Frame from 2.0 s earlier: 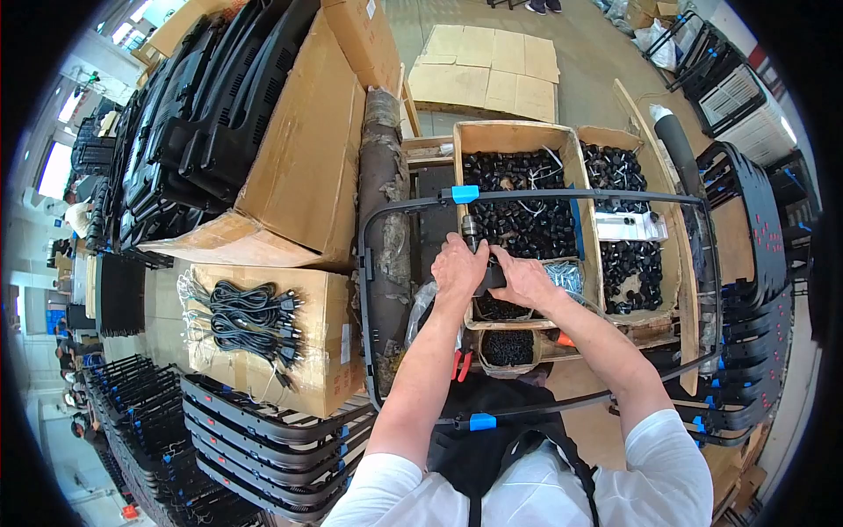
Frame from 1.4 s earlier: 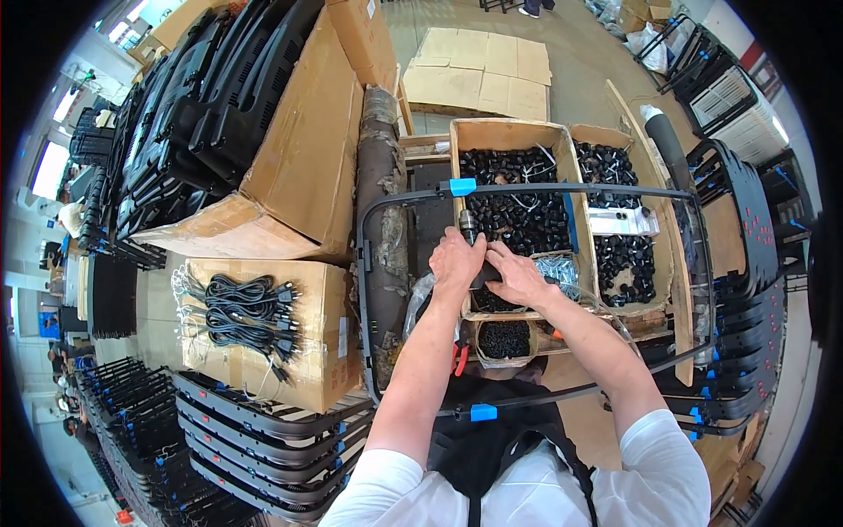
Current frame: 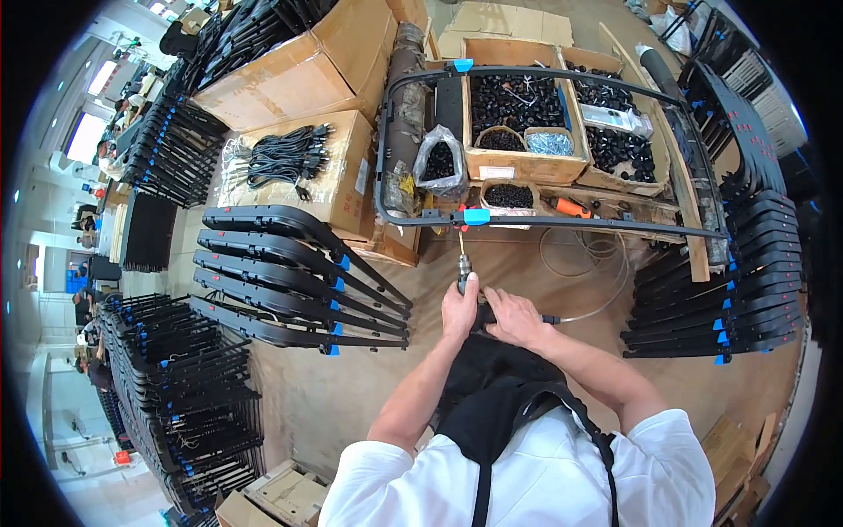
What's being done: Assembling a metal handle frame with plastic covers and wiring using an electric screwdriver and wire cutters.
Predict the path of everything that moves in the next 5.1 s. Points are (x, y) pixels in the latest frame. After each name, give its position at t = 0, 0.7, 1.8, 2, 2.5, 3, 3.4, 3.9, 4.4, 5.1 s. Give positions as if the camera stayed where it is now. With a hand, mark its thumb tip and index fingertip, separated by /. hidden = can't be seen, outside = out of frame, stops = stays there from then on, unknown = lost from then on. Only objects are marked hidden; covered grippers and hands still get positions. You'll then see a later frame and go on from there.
black pneumatic screwdriver: (470, 292) (459, 281) (459, 281) (460, 283) (477, 286) (481, 279) (482, 273) (481, 269) (478, 277) (621, 262)
left hand: (474, 276)/(470, 292) (469, 261)/(461, 276) (467, 262)/(461, 275) (467, 265)/(462, 278) (486, 266)/(480, 283) (487, 261)/(478, 276) (488, 256)/(477, 272) (489, 254)/(478, 269) (486, 266)/(480, 276) (582, 226)/(582, 226)
right hand: (489, 327)/(488, 291) (477, 316)/(482, 277) (477, 317)/(476, 291) (478, 318)/(478, 295) (494, 322)/(495, 290) (495, 317)/(501, 279) (492, 312)/(502, 267) (494, 307)/(492, 277) (493, 318)/(492, 294) (598, 311)/(607, 288)

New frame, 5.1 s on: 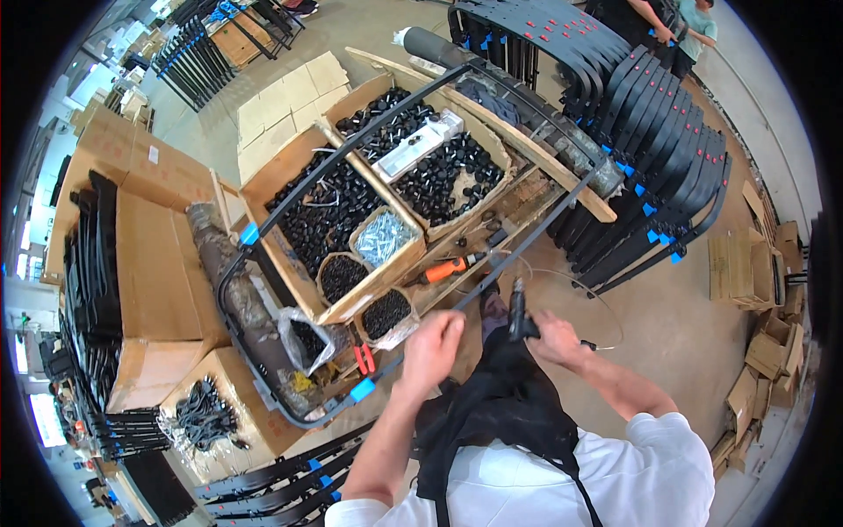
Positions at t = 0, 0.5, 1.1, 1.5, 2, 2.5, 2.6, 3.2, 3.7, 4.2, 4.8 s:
black pneumatic screwdriver: (519, 316) (522, 223) stops
black threaded knob: hidden hidden hidden (475, 184) (599, 171) (603, 179) (603, 178) (604, 180) (611, 184) (622, 199) (597, 182)
left hand: (459, 324)/(459, 318) (467, 203)/(464, 192) (460, 67)/(456, 68) (456, 70)/(453, 67) (462, 67)/(465, 60) (461, 65)/(462, 61) (461, 65)/(463, 63) (461, 67)/(462, 61) (470, 66)/(470, 62) (468, 70)/(468, 65) (384, 63)/(362, 64)
right hand: (533, 345)/(527, 317) (538, 241)/(535, 219) (466, 214)/(465, 219) (476, 186)/(471, 184) (598, 179)/(596, 168) (608, 186)/(602, 174) (606, 185)/(603, 175) (600, 178)/(609, 175) (603, 196)/(621, 188) (631, 210)/(633, 206) (593, 185)/(609, 187)

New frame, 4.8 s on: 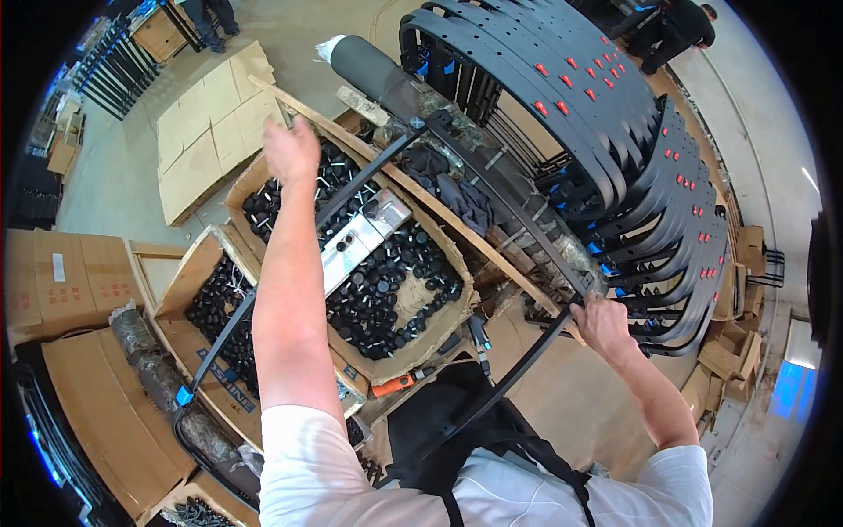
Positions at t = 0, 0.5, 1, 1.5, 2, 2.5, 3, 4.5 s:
left hand: (304, 116)/(274, 117) (359, 119)/(336, 118) (387, 146)/(377, 118) (378, 311)/(378, 302) (336, 237)/(334, 235) (329, 236)/(325, 235) (371, 272)/(366, 276) (354, 343)/(354, 342)
right hand: (574, 308)/(591, 308) (583, 307)/(599, 312) (564, 253)/(568, 252) (453, 115)/(456, 116) (455, 120)/(452, 111) (427, 131)/(449, 115) (424, 120)/(434, 104) (430, 117)/(444, 101)

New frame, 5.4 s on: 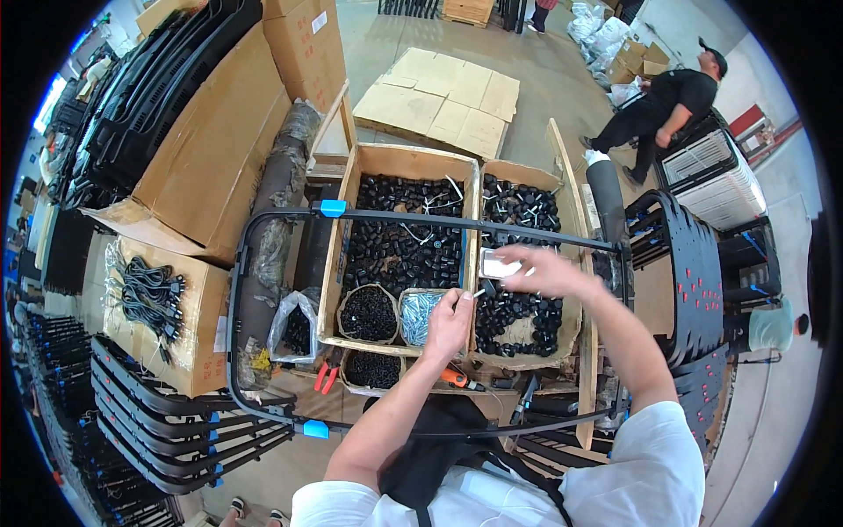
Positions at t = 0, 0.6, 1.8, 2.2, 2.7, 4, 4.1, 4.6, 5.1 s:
black threaded knob: (466, 298) (447, 357) (466, 437) (476, 432) hidden hidden hidden hidden hidden
black threaded knob: (498, 257) (496, 212) (475, 204) (488, 205) (492, 207) hidden hidden hidden hidden
left hand: (468, 294)/(470, 302) (454, 363)/(457, 351) (465, 447)/(472, 431) (476, 443)/(488, 432) (485, 446)/(492, 437) (479, 444)/(491, 441) (490, 447)/(497, 438) (479, 443)/(489, 430) (494, 439)/(496, 423)
right hand: (507, 280)/(500, 261) (502, 223)/(490, 210) (469, 197)/(480, 193) (486, 204)/(495, 198) (475, 199)/(502, 202) (506, 203)/(507, 200) (508, 208)/(509, 206) (496, 207)/(497, 203) (495, 210)/(498, 200)

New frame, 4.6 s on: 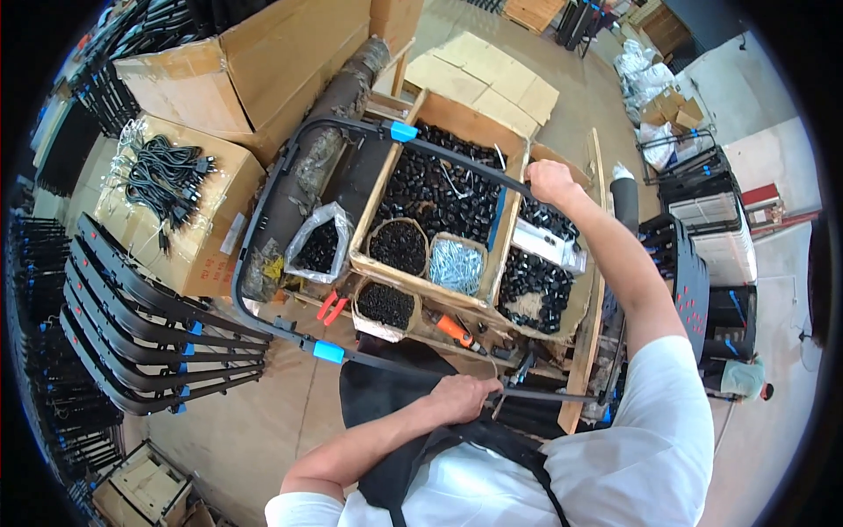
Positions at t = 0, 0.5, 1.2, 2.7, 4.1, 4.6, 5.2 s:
black power cord: hidden hidden (150, 177) hidden (380, 353) (371, 409) (368, 462)
left hand: (486, 399)/(496, 388) (498, 399)/(501, 383) (156, 170)/(155, 174) (245, 265)/(266, 273) (368, 361)/(373, 379) (338, 442)/(343, 457) (267, 439)/(239, 421)
right hand: (534, 181)/(534, 179) (530, 184)/(533, 177) (492, 400)/(500, 382) (508, 390)/(511, 384) (449, 273)/(431, 277) (511, 277)/(502, 277) (376, 439)/(364, 453)

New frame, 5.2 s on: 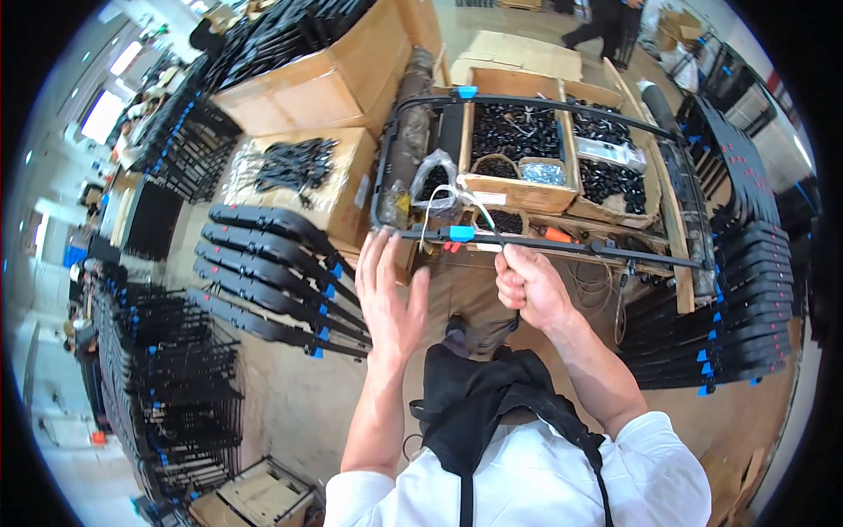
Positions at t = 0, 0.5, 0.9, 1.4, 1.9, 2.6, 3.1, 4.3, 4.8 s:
black power cord: (510, 279) (503, 297) (481, 309) (460, 313) (438, 292) (435, 287) (426, 280) (417, 274) (416, 271)
left hand: (418, 274)/(396, 237) (443, 278)/(426, 278) (444, 282)/(457, 280) (425, 302)/(434, 302) (425, 284)/(432, 280) (414, 255)/(418, 254) (412, 252)/(416, 258) (409, 256)/(414, 261) (388, 274)/(384, 276)
right hand: (512, 246)/(505, 269) (511, 308)/(520, 313) (493, 321)/(503, 323) (474, 326)/(477, 329) (440, 278)/(443, 293) (436, 274)/(432, 289) (430, 273)/(427, 285) (423, 270)/(417, 281) (422, 261)/(415, 274)

